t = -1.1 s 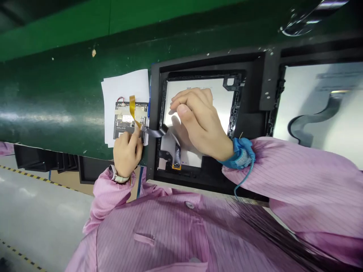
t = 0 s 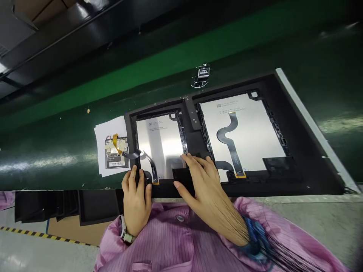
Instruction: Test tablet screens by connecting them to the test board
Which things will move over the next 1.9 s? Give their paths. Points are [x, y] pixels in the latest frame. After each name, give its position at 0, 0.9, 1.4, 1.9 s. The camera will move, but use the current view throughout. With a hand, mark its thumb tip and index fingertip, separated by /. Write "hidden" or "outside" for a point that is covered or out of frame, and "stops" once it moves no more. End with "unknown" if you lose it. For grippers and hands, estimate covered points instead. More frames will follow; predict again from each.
tablet screen with silver back and ribbon cable: [162, 147] [117, 158] [111, 155] [133, 148]
left hand: [148, 185]/[147, 169] [103, 162]/[101, 142] [81, 173]/[87, 167] [108, 169]/[114, 157]
right hand: [177, 179]/[180, 156] [130, 186]/[130, 162] [140, 185]/[139, 151] [162, 175]/[173, 134]

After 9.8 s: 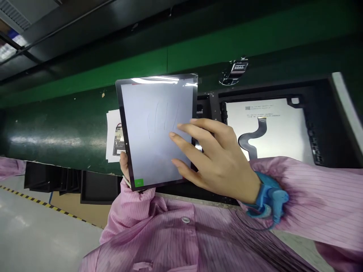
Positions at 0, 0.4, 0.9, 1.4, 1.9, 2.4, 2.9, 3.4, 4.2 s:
tablet screen with silver back and ribbon cable: [159, 131] [149, 136] [148, 143] [161, 155] [144, 159] [147, 156] [183, 147] [184, 140] [184, 140]
left hand: [120, 151]/[140, 139] [111, 150]/[129, 140] [129, 140]/[137, 139] [144, 150]/[155, 131] [132, 157]/[135, 147] [132, 157]/[138, 146] [134, 158]/[138, 148] [135, 139]/[139, 136] [139, 141]/[141, 145]
right hand: [169, 157]/[169, 137] [184, 144]/[182, 122] [182, 142]/[177, 124] [169, 133]/[139, 129] [175, 138]/[136, 126] [173, 138]/[137, 127] [206, 141]/[193, 138] [199, 145]/[196, 141] [143, 142]/[146, 148]

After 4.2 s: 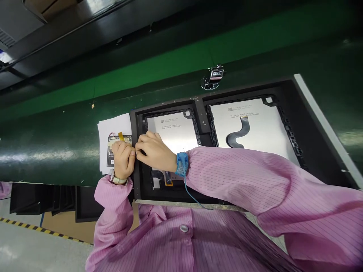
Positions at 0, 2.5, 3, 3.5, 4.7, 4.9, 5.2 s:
tablet screen with silver back and ribbon cable: [173, 144] hidden [123, 58] stops
tablet screen with silver back and ribbon cable: [177, 161] [177, 161] [177, 161] [172, 152] [142, 146] [157, 146] [168, 144]
right hand: [137, 151]/[140, 156] [201, 121]/[193, 119] [192, 141]/[188, 136] [187, 161]/[186, 132] [172, 148]/[172, 128] [178, 140]/[175, 127] [182, 141]/[182, 129]

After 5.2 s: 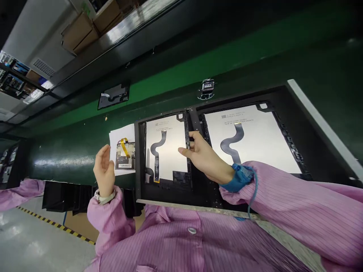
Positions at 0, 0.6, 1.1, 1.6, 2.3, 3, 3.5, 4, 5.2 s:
orange flex cable of the test board: [124, 148] [128, 134] [129, 134] [136, 140] [145, 150] stops
left hand: [115, 160]/[111, 145] [128, 137]/[128, 140] [129, 136]/[128, 136] [135, 140]/[138, 145] [147, 148]/[146, 152] [148, 149]/[147, 153] [147, 148]/[147, 153] [148, 148]/[147, 154] [150, 149]/[148, 153]
right hand: [178, 147]/[180, 136] [178, 147]/[182, 145] [159, 149]/[161, 147] [151, 151]/[157, 160] [149, 151]/[150, 154] stops

